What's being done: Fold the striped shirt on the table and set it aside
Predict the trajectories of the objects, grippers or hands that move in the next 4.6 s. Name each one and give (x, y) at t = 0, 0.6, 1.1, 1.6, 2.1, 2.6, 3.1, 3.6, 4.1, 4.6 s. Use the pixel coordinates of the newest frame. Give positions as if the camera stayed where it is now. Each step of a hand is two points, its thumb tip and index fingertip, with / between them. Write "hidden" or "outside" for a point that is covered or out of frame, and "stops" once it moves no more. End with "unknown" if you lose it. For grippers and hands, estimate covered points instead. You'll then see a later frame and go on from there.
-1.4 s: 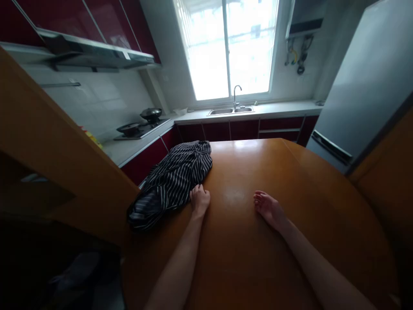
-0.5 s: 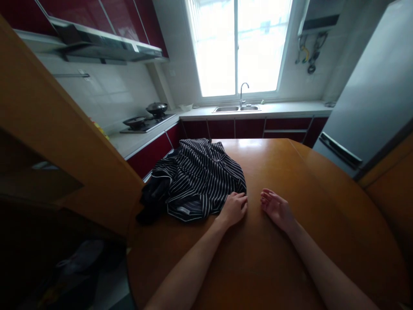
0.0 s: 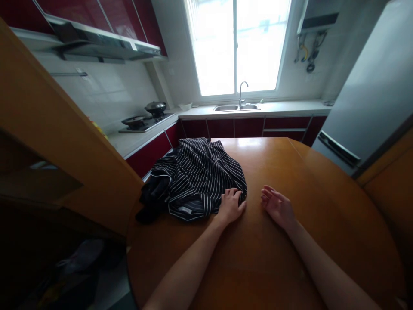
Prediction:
black and white striped shirt: (205, 178) (212, 179) (211, 180) (232, 178) (251, 182) (258, 200) (256, 231) (251, 223) (245, 212) (255, 205)
left hand: (245, 202)/(243, 193) (267, 227)/(267, 208) (249, 203)/(255, 202) (250, 203)/(257, 205) (247, 227)/(253, 204) (244, 269)/(253, 269) (227, 181)/(227, 179) (217, 159)/(215, 157) (222, 158)/(219, 153) (223, 142)/(221, 140)
right hand: (271, 192)/(268, 187) (277, 189)/(274, 186) (258, 194)/(263, 184) (298, 193)/(297, 189) (312, 218)/(301, 206) (303, 279)/(304, 283) (287, 202)/(283, 202) (272, 164)/(271, 165) (257, 158)/(258, 158) (294, 137)/(292, 135)

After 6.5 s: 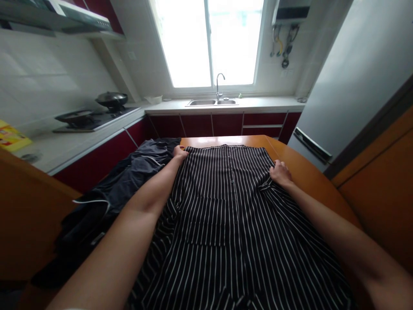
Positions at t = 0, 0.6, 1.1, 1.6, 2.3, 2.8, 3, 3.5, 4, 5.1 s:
black and white striped shirt: (235, 215) (234, 214) (233, 212) (230, 218) (231, 219) (231, 223) (231, 225) (233, 234) (237, 248) (237, 242)
right hand: (272, 166)/(274, 163) (254, 172)/(257, 165) (264, 183)/(266, 177) (282, 200)/(278, 189) (322, 218)/(317, 204) (294, 246)/(292, 224) (296, 246)/(294, 225) outside/(294, 308) outside outside/(291, 292)

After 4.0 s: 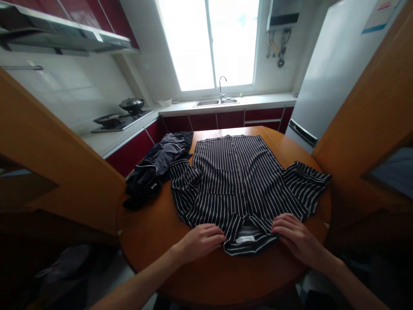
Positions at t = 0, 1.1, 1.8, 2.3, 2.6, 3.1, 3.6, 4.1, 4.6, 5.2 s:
left hand: (223, 247)/(228, 244) (172, 199)/(172, 198) (191, 183)/(190, 175) (222, 180)/(220, 171) (213, 174)/(209, 169) (229, 184)/(229, 175) (221, 177)/(217, 170) unknown
right hand: (277, 237)/(271, 237) (274, 219)/(272, 210) (275, 217)/(271, 209) (243, 190)/(244, 178) (248, 187)/(251, 178) (249, 188)/(252, 178) (250, 189)/(251, 179) (253, 159)/(255, 154) (243, 154)/(243, 149) (241, 142)/(244, 139)

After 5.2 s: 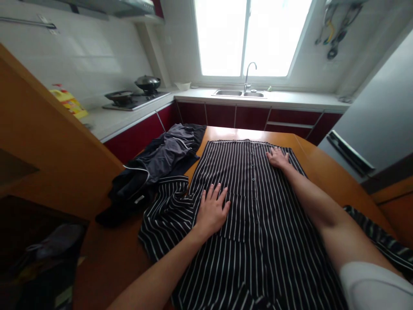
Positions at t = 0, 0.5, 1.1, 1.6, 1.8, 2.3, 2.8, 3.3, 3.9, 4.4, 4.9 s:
black and white striped shirt: (253, 214) (249, 213) (250, 214) (254, 220) (253, 218) (247, 216) (250, 214) (244, 207) (250, 222) (246, 215) (250, 217)
left hand: (229, 202)/(227, 188) (229, 202)/(228, 188) (230, 203)/(227, 189) (229, 203)/(228, 189) (229, 202)/(227, 188) (255, 237)/(257, 215) (258, 248)/(266, 228) unknown
right hand: (265, 152)/(269, 148) (209, 174)/(203, 166) (211, 152)/(211, 143) (246, 203)/(244, 186) (254, 195)/(254, 181) (264, 205)/(268, 191) (331, 202)/(330, 195) (409, 263)/(384, 244) (343, 220)/(342, 229) (336, 198)/(330, 199) (332, 206)/(326, 211)

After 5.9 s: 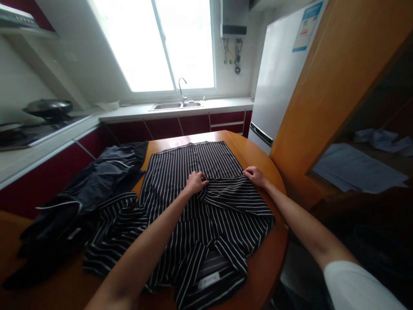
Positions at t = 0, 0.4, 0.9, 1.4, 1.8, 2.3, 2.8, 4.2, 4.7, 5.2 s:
left hand: (207, 181)/(205, 178) (206, 171)/(204, 168) (206, 184)/(209, 175) (204, 192)/(209, 194) (197, 193)/(204, 194) (205, 180)/(207, 174) (204, 173)/(201, 175) (224, 186)/(223, 176) (236, 195)/(236, 184) (233, 195)/(234, 183)
right hand: (243, 171)/(244, 176) (244, 171)/(243, 175) (247, 169)/(245, 171) (269, 219)/(266, 213) (269, 224)/(261, 223) (243, 180)/(240, 172) (240, 182)/(241, 172) (250, 235)/(244, 213) (240, 190)/(237, 180) (240, 183)/(244, 174)

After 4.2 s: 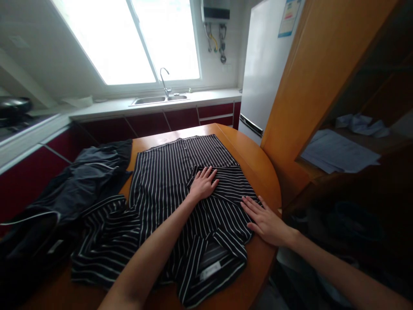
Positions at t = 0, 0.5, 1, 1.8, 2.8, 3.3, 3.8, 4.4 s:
black and white striped shirt: (190, 196) (190, 199) (199, 199) (201, 200) (202, 198) (188, 206) (194, 202) (188, 205)
left hand: (218, 180)/(216, 170) (230, 188)/(230, 176) (227, 188)/(227, 176) (95, 224)/(97, 217) (107, 223)/(107, 224) (118, 217)/(121, 201) (175, 236)/(181, 222) (110, 214)/(116, 209)
right hand: (247, 223)/(240, 203) (234, 182)/(230, 172) (233, 175)/(236, 166) (174, 186)/(170, 187) (163, 205)/(159, 209) (158, 201)/(153, 199) (160, 201)/(163, 200) (172, 176)/(167, 175)

